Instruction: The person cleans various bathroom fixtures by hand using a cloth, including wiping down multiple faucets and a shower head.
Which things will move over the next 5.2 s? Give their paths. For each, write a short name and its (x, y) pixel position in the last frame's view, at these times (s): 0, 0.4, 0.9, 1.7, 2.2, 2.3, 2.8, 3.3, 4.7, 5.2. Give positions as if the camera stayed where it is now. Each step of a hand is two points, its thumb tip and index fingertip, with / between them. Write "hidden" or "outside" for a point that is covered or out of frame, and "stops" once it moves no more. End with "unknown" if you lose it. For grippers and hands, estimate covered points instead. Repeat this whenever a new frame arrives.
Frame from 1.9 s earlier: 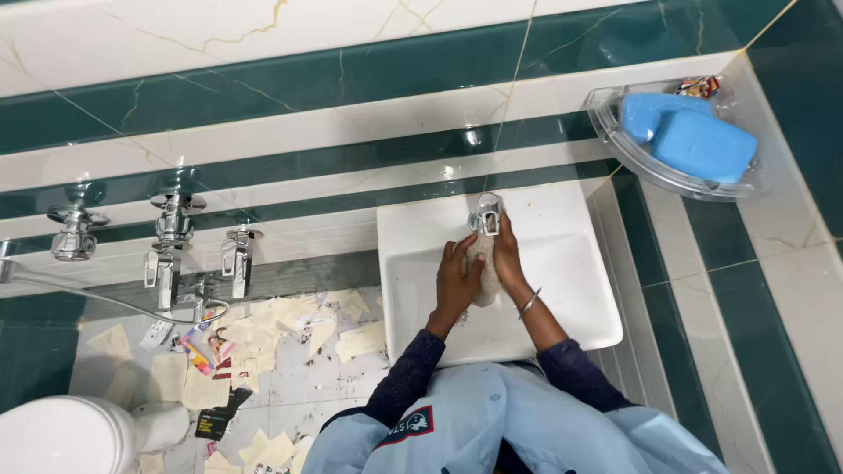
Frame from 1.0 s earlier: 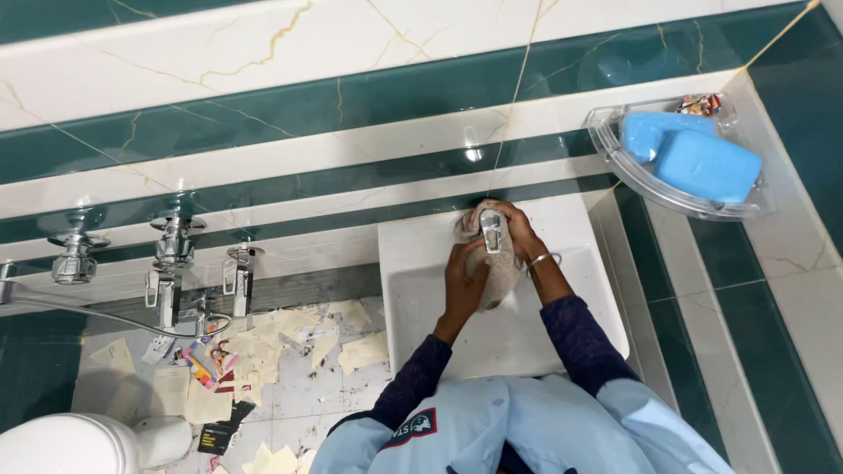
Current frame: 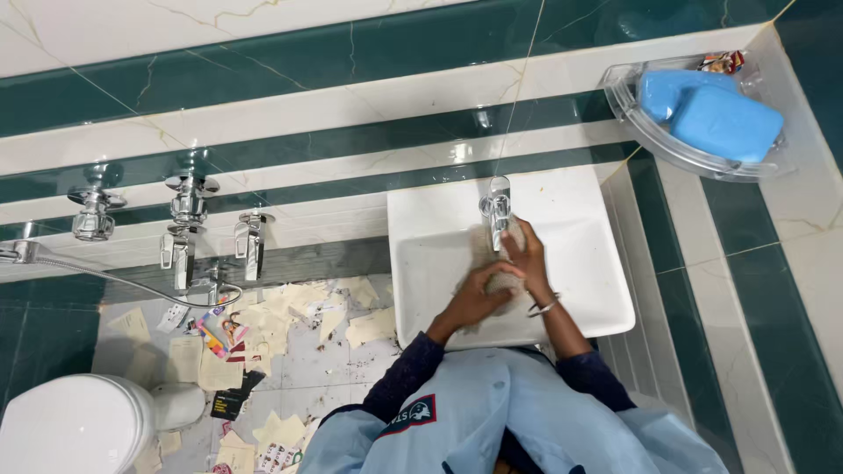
beige knitted cloth: (498, 274) (539, 289) (540, 257) (497, 291) (493, 181) (492, 181) (486, 189) (487, 249) (486, 239) (481, 258)
chrome basin faucet lever: (501, 199) (514, 197) (516, 190) (500, 199) hidden hidden hidden (490, 210) stops
left hand: (513, 293)/(520, 277) (547, 299)/(558, 280) (541, 295)/(553, 277) (485, 276)/(493, 270) (494, 199)/(492, 183) (490, 194)/(489, 181) (491, 214)/(483, 196) (484, 276)/(481, 260) (473, 207)/(480, 193) (466, 205)/(469, 205)
right hand: (499, 239)/(510, 209) (524, 227)/(508, 205) (539, 206)/(526, 188) (484, 230)/(497, 208) (496, 197)/(505, 171) (499, 193)/(502, 174) (502, 207)/(508, 180) (495, 284)/(495, 252) (502, 204)/(490, 187) (501, 193)/(480, 203)

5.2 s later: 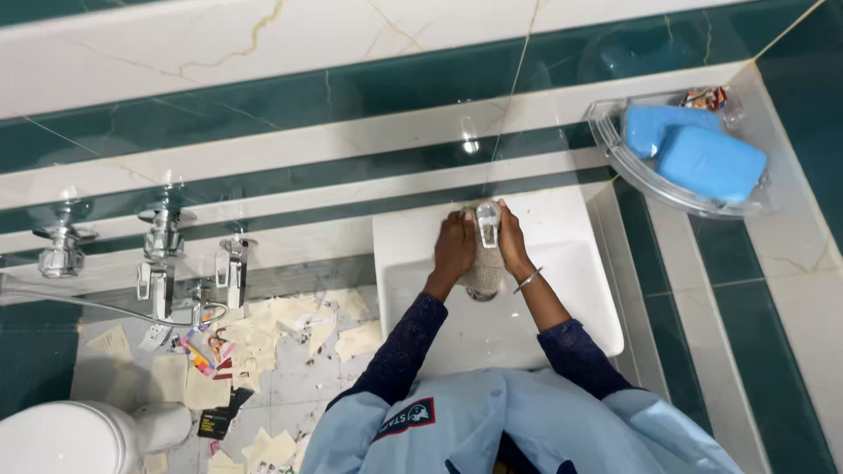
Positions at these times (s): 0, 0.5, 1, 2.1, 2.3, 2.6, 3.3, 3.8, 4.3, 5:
beige knitted cloth: (483, 267) (486, 270) (497, 305) (502, 304) (501, 267) (489, 210) (507, 203) (493, 220) (510, 282) (480, 228)
left hand: (469, 215)/(471, 215) (474, 227)/(473, 227) (487, 258)/(491, 264) (496, 275)/(484, 281) (485, 264)/(469, 258) (503, 235)/(482, 210) (520, 224)/(524, 202) (520, 277)/(523, 262) (521, 305)/(518, 285) (499, 242)/(467, 213)
right hand: (503, 202)/(481, 212) (497, 228)/(492, 208) (506, 255)/(503, 243) (506, 253)/(507, 271) (518, 254)/(541, 233) (490, 233)/(505, 196) (503, 225)/(502, 223) (499, 263)/(498, 249) (527, 296)/(525, 277) (483, 195)/(476, 199)

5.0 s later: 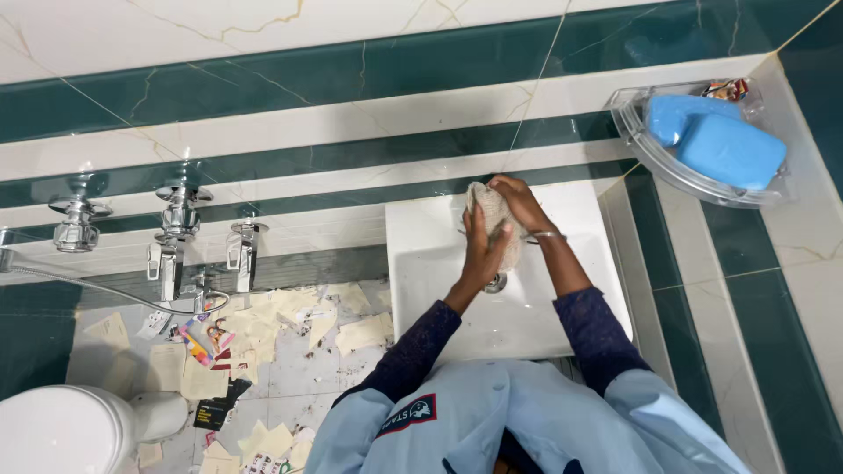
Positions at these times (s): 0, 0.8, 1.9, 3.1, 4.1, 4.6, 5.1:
beige knitted cloth: (491, 215) (519, 251) (503, 319) (242, 255) (176, 260) (185, 262) (171, 251)
left hand: (511, 227)/(480, 198) (534, 282)/(525, 248) (503, 350)/(487, 325) (263, 266)/(246, 247) (194, 284)/(172, 263) (195, 292)/(179, 266) (202, 267)/(214, 259)
right hand: (496, 184)/(488, 188) (514, 257)/(508, 244) (522, 311)/(523, 286) (263, 268)/(248, 240) (207, 272)/(192, 250) (204, 291)/(194, 262) (209, 278)/(200, 240)

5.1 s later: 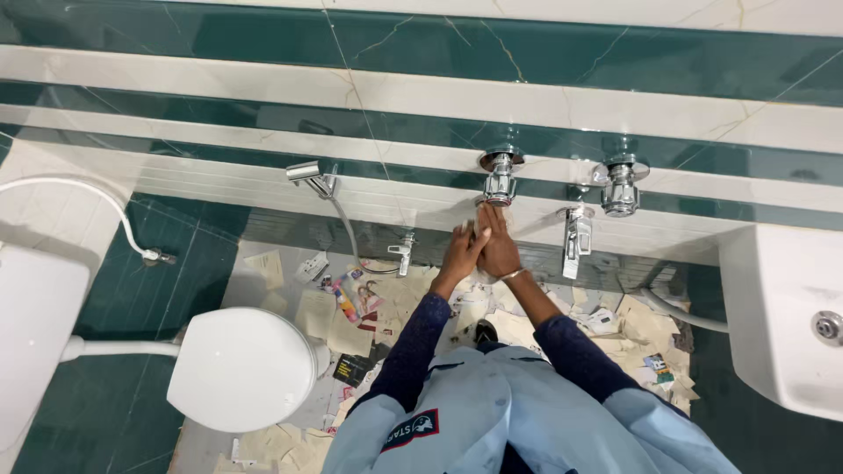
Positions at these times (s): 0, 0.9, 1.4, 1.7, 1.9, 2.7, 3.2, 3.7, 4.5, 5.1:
beige knitted cloth: (484, 212) (491, 187) (497, 187) (513, 187) (530, 202) (451, 186) (501, 192) (607, 209) (577, 198) (595, 203)
left hand: (488, 232)/(477, 225) (492, 187)/(477, 163) (477, 198)/(469, 175) (463, 202)/(485, 196) (465, 200)/(487, 196) (516, 204)/(516, 188) (511, 184)/(501, 178) (570, 217)/(567, 200) (634, 229)/(644, 200) (573, 226)/(569, 209)
right hand: (473, 242)/(480, 206) (512, 193)/(489, 184) (490, 201)/(512, 175) (471, 207)/(468, 177) (467, 204)/(461, 182) (517, 201)/(492, 189) (509, 200)/(493, 191) (611, 229)/(651, 206) (604, 225)/(595, 208) (590, 225)/(599, 206)

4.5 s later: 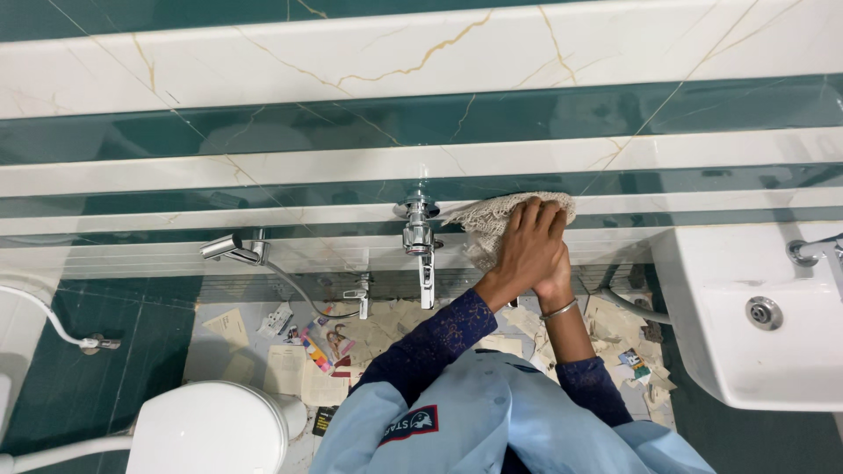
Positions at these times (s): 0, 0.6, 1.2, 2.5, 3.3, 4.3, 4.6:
beige knitted cloth: (503, 215) (511, 223) (322, 298) (287, 250) (279, 249) (325, 261) (320, 274)
chrome handheld sprayer with hose: (224, 248) (224, 248) (224, 248) hidden hidden (292, 260) (278, 251)
left hand: (556, 239)/(559, 210) (498, 248)/(490, 233) (305, 316)/(289, 310) (315, 284)/(302, 259) (306, 272)/(292, 240) (302, 252)/(294, 235) (302, 254)/(296, 245)
right hand: (536, 234)/(526, 219) (511, 246)/(513, 227) (346, 289)/(333, 268) (304, 261)/(304, 233) (303, 240)/(313, 234) (320, 265)/(321, 246) (324, 252)/(319, 239)

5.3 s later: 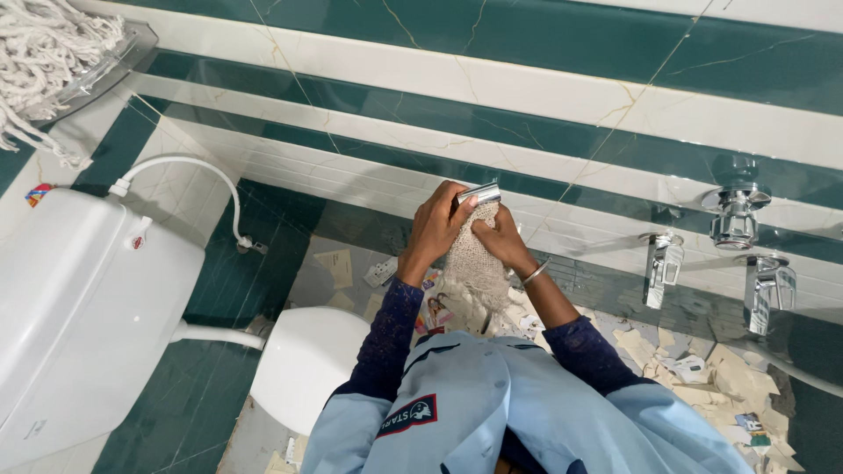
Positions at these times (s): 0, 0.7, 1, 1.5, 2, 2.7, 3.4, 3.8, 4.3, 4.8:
beige knitted cloth: (474, 261) (486, 270) (472, 261) (467, 262) (464, 286) (469, 295) (455, 309) (480, 255) (459, 257) (463, 282)
chrome handheld sprayer with hose: (478, 195) (484, 197) (482, 194) (469, 184) (427, 190) (397, 192) (421, 223) (461, 251) (476, 280) (442, 293)
left hand: (475, 198)/(467, 194) (481, 205)/(473, 199) (478, 196)/(472, 187) (451, 182)/(457, 182) (395, 172)/(423, 180) (422, 193)/(402, 173) (435, 224)/(433, 209) (471, 258)/(464, 241) (491, 285)/(485, 266) (450, 293)/(446, 274)
right hand: (474, 220)/(473, 207) (486, 208)/(467, 211) (478, 222)/(471, 207) (467, 231)/(462, 210) (453, 268)/(449, 265) (468, 277)/(467, 258) (462, 293)/(457, 280) (479, 257)/(481, 244) (464, 256)/(467, 240) (459, 280)/(462, 267)

